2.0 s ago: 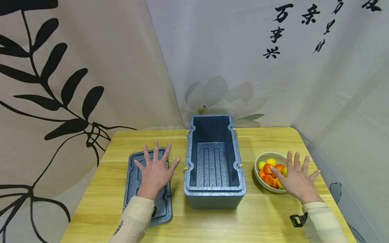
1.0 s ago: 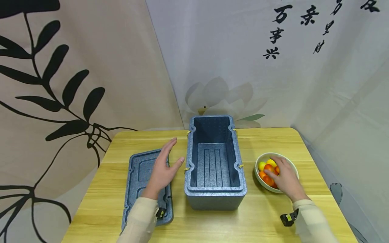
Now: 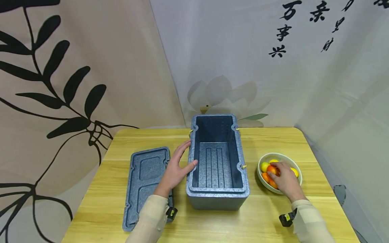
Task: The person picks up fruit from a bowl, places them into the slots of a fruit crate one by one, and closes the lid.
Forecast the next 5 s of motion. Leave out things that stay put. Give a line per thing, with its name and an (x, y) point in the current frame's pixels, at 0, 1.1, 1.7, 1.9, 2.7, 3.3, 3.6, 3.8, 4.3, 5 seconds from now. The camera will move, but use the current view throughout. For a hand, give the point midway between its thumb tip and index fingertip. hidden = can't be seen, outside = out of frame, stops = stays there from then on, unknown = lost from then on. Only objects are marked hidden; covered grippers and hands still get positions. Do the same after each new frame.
small red-orange peach: (272, 171) (272, 157) (260, 140) (255, 135) (238, 120) (225, 122) (223, 123) (222, 125) (219, 128) (215, 143)
right hand: (266, 168) (265, 156) (254, 139) (249, 133) (232, 120) (220, 123) (217, 124) (216, 125) (214, 129) (218, 129)

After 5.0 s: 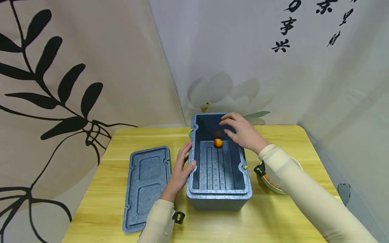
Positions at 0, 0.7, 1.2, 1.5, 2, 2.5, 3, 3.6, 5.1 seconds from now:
small red-orange peach: (276, 183) (276, 183) (276, 183) (276, 183) (276, 183) (276, 183) (275, 179) (274, 179) (274, 169)
right hand: (219, 128) (245, 129) (257, 137) (262, 143) (268, 159) (271, 168) (267, 175) (266, 178) (268, 168)

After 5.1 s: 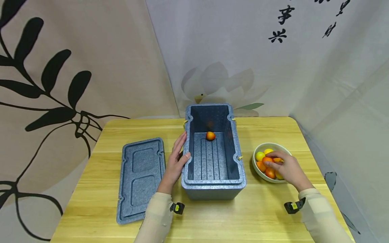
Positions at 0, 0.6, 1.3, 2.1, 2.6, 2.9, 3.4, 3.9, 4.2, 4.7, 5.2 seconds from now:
small red-orange peach: (267, 161) (266, 148) (259, 130) (236, 112) (223, 109) (220, 110) (218, 110) (219, 110) (217, 111) (203, 172) (203, 172)
right hand: (261, 159) (260, 147) (254, 129) (232, 110) (218, 109) (215, 110) (212, 111) (212, 113) (211, 114) (211, 114) (214, 117)

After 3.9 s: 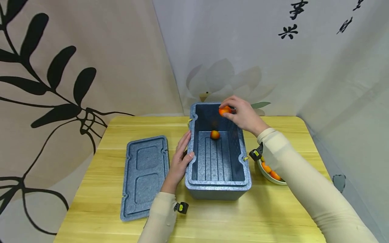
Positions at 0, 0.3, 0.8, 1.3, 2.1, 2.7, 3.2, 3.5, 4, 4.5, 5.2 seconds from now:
small red-orange peach: (225, 111) (224, 112) (206, 176) stops
right hand: (217, 112) (216, 113) (217, 113) (219, 116) (231, 117) (245, 118) (261, 129) (268, 134) (280, 144) (283, 155) (284, 164)

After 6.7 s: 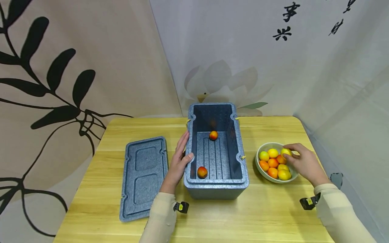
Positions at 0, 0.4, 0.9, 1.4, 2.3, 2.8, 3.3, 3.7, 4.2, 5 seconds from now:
yellow lemon: (286, 153) (283, 147) (279, 140) (272, 128) (252, 113) (241, 109) (231, 106) (228, 106) (221, 106) (217, 108)
right hand: (279, 151) (278, 143) (275, 137) (268, 125) (248, 112) (237, 108) (228, 105) (224, 105) (217, 104) (211, 106)

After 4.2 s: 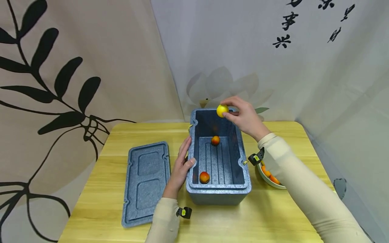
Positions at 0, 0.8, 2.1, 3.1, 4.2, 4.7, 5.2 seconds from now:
yellow lemon: (222, 111) (219, 113) (216, 152) stops
right hand: (218, 109) (213, 111) (220, 115) (250, 122) (271, 145) (277, 153) (276, 156)

